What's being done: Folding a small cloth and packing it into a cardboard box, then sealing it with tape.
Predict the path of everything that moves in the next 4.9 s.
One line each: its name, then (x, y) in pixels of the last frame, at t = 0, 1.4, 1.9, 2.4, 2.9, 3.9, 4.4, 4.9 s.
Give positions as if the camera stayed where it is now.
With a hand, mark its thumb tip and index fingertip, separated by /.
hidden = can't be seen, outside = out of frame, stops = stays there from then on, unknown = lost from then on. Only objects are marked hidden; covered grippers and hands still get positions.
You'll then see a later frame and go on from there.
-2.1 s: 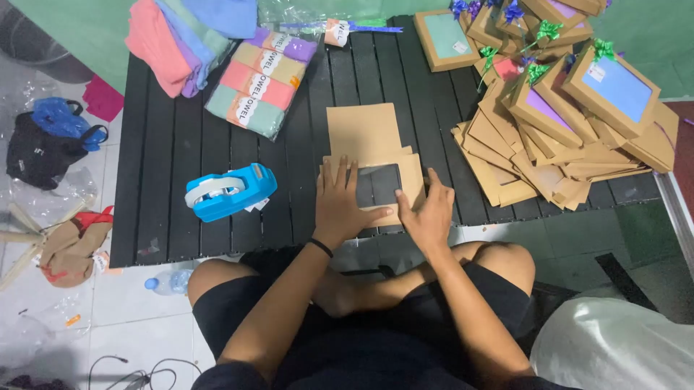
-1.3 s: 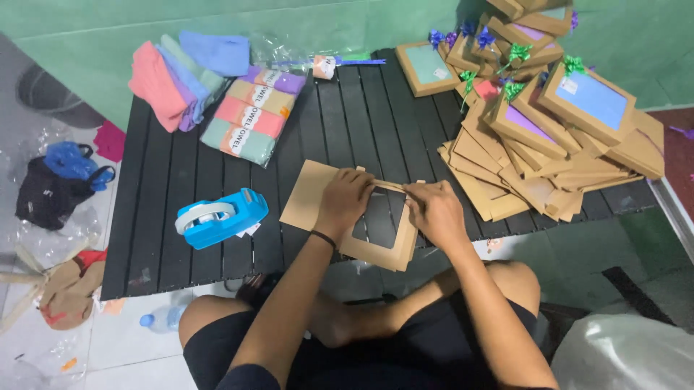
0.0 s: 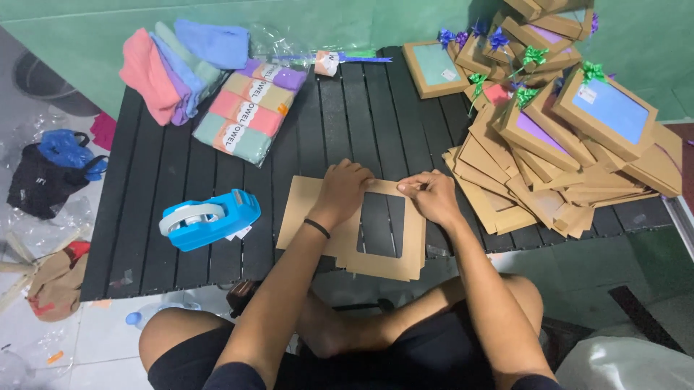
brown cardboard box blank with window: (352, 222) (351, 214) (349, 213) (347, 212) (348, 231) (376, 265) (370, 259) (369, 258)
left hand: (372, 177)/(372, 179) (398, 215)/(395, 182) (393, 207)/(397, 182) (398, 205)/(394, 190) (396, 211)/(395, 199) (376, 194)/(369, 188) (353, 207)/(329, 189) (352, 207)/(329, 187)
right hand: (401, 190)/(402, 185) (413, 205)/(416, 193) (405, 214)/(400, 207) (402, 227)/(405, 209) (421, 250)/(427, 236) (411, 220)/(400, 206) (399, 210)/(401, 201) (398, 211)/(400, 201)

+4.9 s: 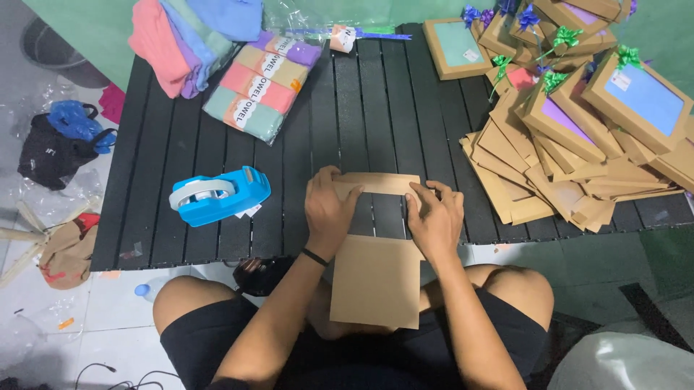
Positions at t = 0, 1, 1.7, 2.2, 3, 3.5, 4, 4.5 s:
left hand: (361, 190)/(337, 169) (335, 186)/(336, 169) (347, 184)/(328, 171) (346, 198)/(330, 176) (344, 195)/(345, 180) (321, 199)/(322, 183) (348, 216)/(345, 198) (333, 208)/(336, 196)
right hand: (408, 197)/(411, 186) (408, 197)/(411, 186) (420, 209)/(445, 184) (416, 210)/(423, 196) (411, 211)/(408, 195) (428, 210)/(424, 194) (416, 219)/(411, 202) (425, 218)/(415, 205)

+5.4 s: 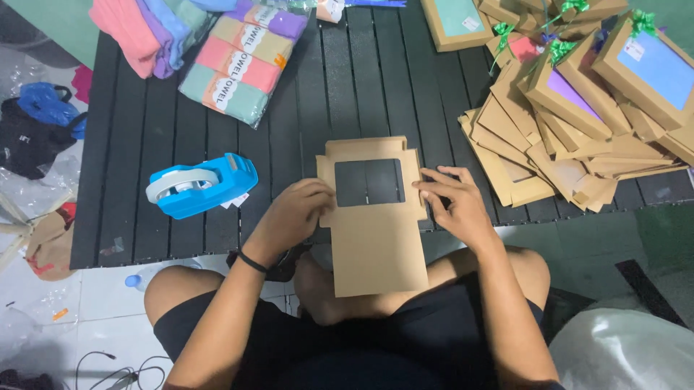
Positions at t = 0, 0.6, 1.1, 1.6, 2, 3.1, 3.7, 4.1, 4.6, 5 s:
brown cardboard box blank with window: (374, 213) (379, 205) (377, 206) (377, 206) (370, 196) (373, 180) (373, 174) (373, 173) (376, 176) (376, 195)
left hand: (321, 203)/(334, 208) (319, 226)/(326, 207) (341, 218)/(337, 203) (337, 246)/(340, 218) (339, 225)/(326, 221) (355, 220)/(312, 172) (345, 204)/(330, 203) (344, 203)/(328, 181) (355, 222)/(339, 206) (339, 218)/(341, 212)
right hand: (423, 191)/(415, 190) (436, 197)/(421, 194) (425, 208)/(421, 194) (432, 223)/(416, 206) (426, 228)/(422, 208) (410, 218)/(415, 186) (410, 198)/(414, 195) (407, 199)/(419, 175) (405, 217)/(425, 192) (441, 212)/(421, 207)

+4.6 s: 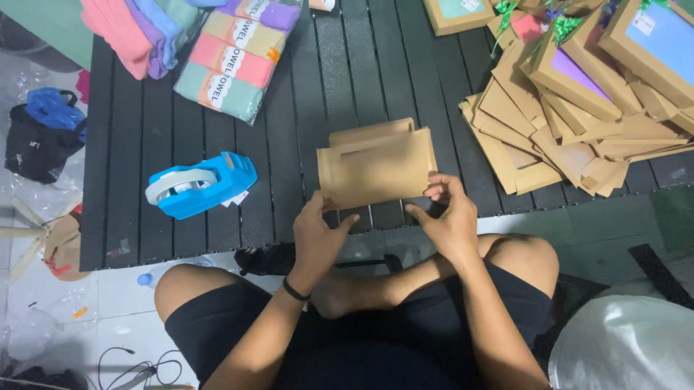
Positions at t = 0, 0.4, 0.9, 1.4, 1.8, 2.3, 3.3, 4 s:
brown cardboard box blank with window: (376, 168) (376, 188) (383, 172) (387, 164) (357, 153) stops
small white label: (239, 198) (239, 198) (239, 198) (239, 198) (239, 198) (235, 199) (337, 236) (375, 192)
left hand: (357, 215)/(340, 200) (340, 212)/(343, 205) (357, 206)/(344, 168) (377, 199)/(358, 157) (297, 193)/(292, 196) (281, 221)/(243, 200) (330, 250)/(341, 246) (367, 193)/(369, 194)
right hand: (409, 209)/(429, 183) (446, 202)/(425, 199) (398, 212)/(406, 189) (390, 239)/(385, 217) (387, 244)/(391, 215) (383, 235)/(387, 218) (373, 236)/(376, 222) (385, 200)/(388, 186)

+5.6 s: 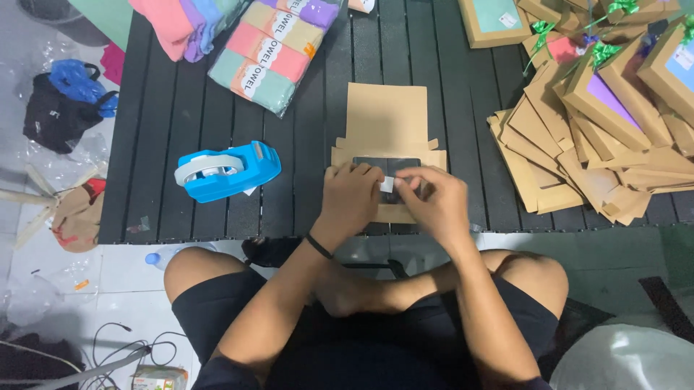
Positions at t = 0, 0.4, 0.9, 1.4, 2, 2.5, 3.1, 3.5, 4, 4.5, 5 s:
pink cloth: (161, 21) (161, 21) outside (128, 10) outside (296, 58) (397, 160) (398, 164) (398, 138) (391, 168) (399, 169)
left hand: (375, 181)/(381, 182) (230, 18)/(221, 15) (184, 26)/(154, 7) (158, 45)/(137, 36) (88, 1)/outside (264, 90)/(273, 67) (370, 148)/(381, 165) (375, 142)/(386, 157) (379, 169)/(379, 154) (375, 217)/(378, 177) (403, 265)/(424, 196)
right hand: (402, 188)/(400, 179) (476, 379)/(491, 357) (386, 360)/(374, 343) (380, 321)/(396, 283) (387, 320)/(391, 288) (422, 224)/(413, 231) (412, 163)/(409, 148) (421, 166)/(416, 156) (421, 140)/(427, 108) (449, 167)/(458, 172) (421, 280)/(410, 217)

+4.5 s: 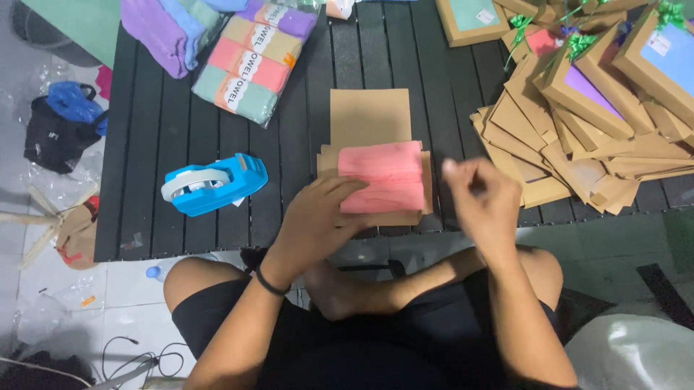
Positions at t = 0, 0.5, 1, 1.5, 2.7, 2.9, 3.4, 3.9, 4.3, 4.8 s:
pink cloth: (381, 178) (382, 182) (382, 182) (382, 182) (375, 171) (375, 170) (372, 179) (368, 189) (370, 194) (369, 209)
left hand: (366, 227)/(367, 188) (385, 283)/(409, 208) (406, 252)/(430, 261) (409, 254)/(451, 208) (348, 210)/(347, 182) (346, 212)/(350, 190) (336, 227)/(355, 229) (359, 268)/(367, 236) (373, 272)/(374, 237) (355, 182)/(363, 167)
right hand: (439, 175)/(448, 178) (410, 293)/(400, 227) (424, 238)/(378, 237) (414, 232)/(396, 216) (400, 122)/(392, 118) (396, 118)/(394, 100) (397, 191)/(391, 159) (386, 151)/(387, 127) (392, 166)/(382, 144) (392, 191)/(380, 179)

